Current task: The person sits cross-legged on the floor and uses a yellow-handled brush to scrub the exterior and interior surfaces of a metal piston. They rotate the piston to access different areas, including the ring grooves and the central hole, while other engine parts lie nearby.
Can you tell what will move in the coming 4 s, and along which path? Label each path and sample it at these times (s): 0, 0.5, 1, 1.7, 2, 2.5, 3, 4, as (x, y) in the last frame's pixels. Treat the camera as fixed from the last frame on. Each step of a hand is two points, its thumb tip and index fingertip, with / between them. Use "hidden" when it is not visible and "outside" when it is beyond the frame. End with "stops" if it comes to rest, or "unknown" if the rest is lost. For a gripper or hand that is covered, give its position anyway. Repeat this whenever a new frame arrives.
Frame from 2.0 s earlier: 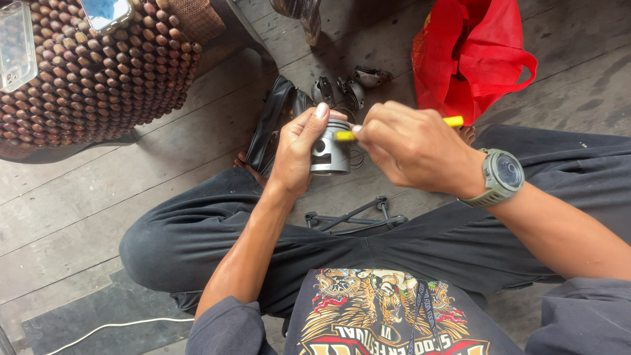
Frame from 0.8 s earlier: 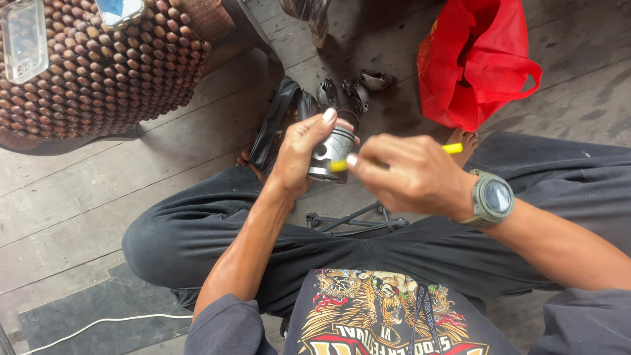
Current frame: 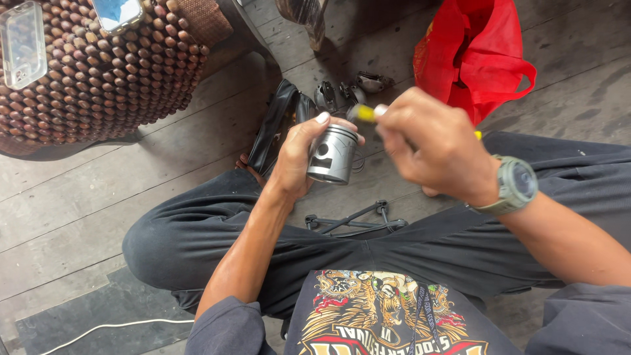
silver metal piston: (332, 154) (336, 135) (338, 139) (334, 148) (333, 148) (334, 148) (332, 149) (319, 145)
yellow-handled brush: (368, 114) (392, 108) (367, 126) (358, 143) (361, 139) (351, 155) (346, 169) (347, 155)
left hand: (329, 116)/(358, 124) (307, 103)/(345, 104) (318, 123)/(336, 97) (312, 131)/(337, 113) (312, 132)/(336, 113) (311, 131)/(333, 113) (308, 131)/(329, 114) (297, 130)/(317, 109)
right hand: (382, 125)/(378, 128) (411, 117)/(408, 108) (390, 139)/(382, 139) (382, 150)/(371, 150) (384, 146)/(375, 146) (371, 163)/(364, 163) (368, 176)/(358, 177) (364, 167)/(356, 169)

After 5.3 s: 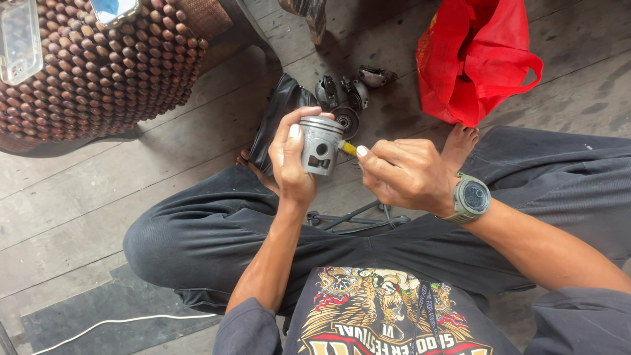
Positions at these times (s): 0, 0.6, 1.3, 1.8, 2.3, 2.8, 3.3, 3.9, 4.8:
silver metal piston: (319, 145) (330, 150) (324, 147) (338, 150) (319, 148) (329, 151) (328, 150) (328, 152) (314, 147)
left hand: (298, 131)/(322, 109) (303, 136)/(332, 113) (296, 133)/(327, 111) (332, 140)/(345, 114) (274, 136)/(322, 105) (300, 137)/(331, 109) (296, 131)/(332, 111) (295, 134)/(333, 110) (269, 125)/(317, 105)

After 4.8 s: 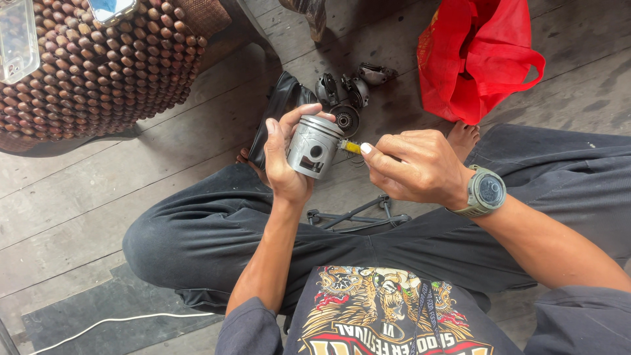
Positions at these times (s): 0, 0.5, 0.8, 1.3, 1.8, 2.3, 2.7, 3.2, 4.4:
silver metal piston: (314, 146) (318, 142) (324, 145) (326, 145) (328, 145) (332, 143) (324, 140) (335, 145) (338, 147)
yellow-handled brush: (353, 148) (353, 148) (356, 140) (351, 144) (344, 162) (351, 146) (348, 153) (355, 140) (360, 135)
left hand: (269, 124)/(318, 104) (268, 121)/(326, 104) (280, 122)/(333, 109) (284, 120)/(335, 109) (288, 121)/(335, 108) (295, 126)/(330, 107) (289, 125)/(324, 105) (302, 129)/(338, 107) (302, 131)/(339, 111)
right hand: (374, 156)/(365, 156) (373, 157)/(362, 155) (375, 150)/(367, 151) (372, 158)/(366, 156) (364, 170)/(358, 172) (371, 158)/(361, 158) (366, 165)/(361, 169) (379, 136)/(369, 141) (380, 136)/(373, 138)

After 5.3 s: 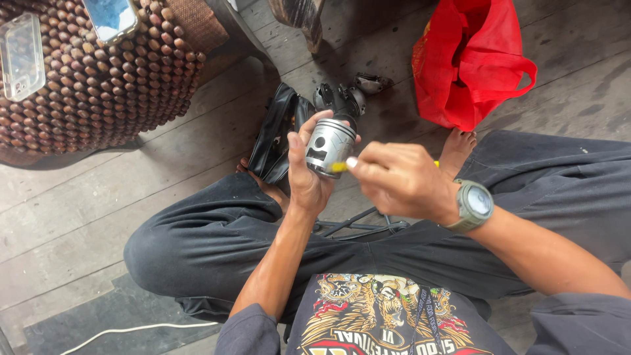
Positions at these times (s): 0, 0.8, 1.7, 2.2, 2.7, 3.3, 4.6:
yellow-handled brush: (340, 167) (357, 132) (349, 166) (360, 142) (353, 147) (358, 138) (347, 157)
left hand: (291, 136)/(330, 110) (292, 132)/(323, 105) (305, 132)/(327, 110) (304, 132)/(330, 117) (300, 132)/(326, 114) (304, 134)/(327, 114) (305, 135)/(332, 118)
right hand: (361, 169)/(357, 176) (378, 140)/(372, 142) (369, 162)/(358, 164) (383, 140)/(375, 142) (376, 144)/(368, 147) (380, 144)/(374, 147) (369, 158)/(364, 161)

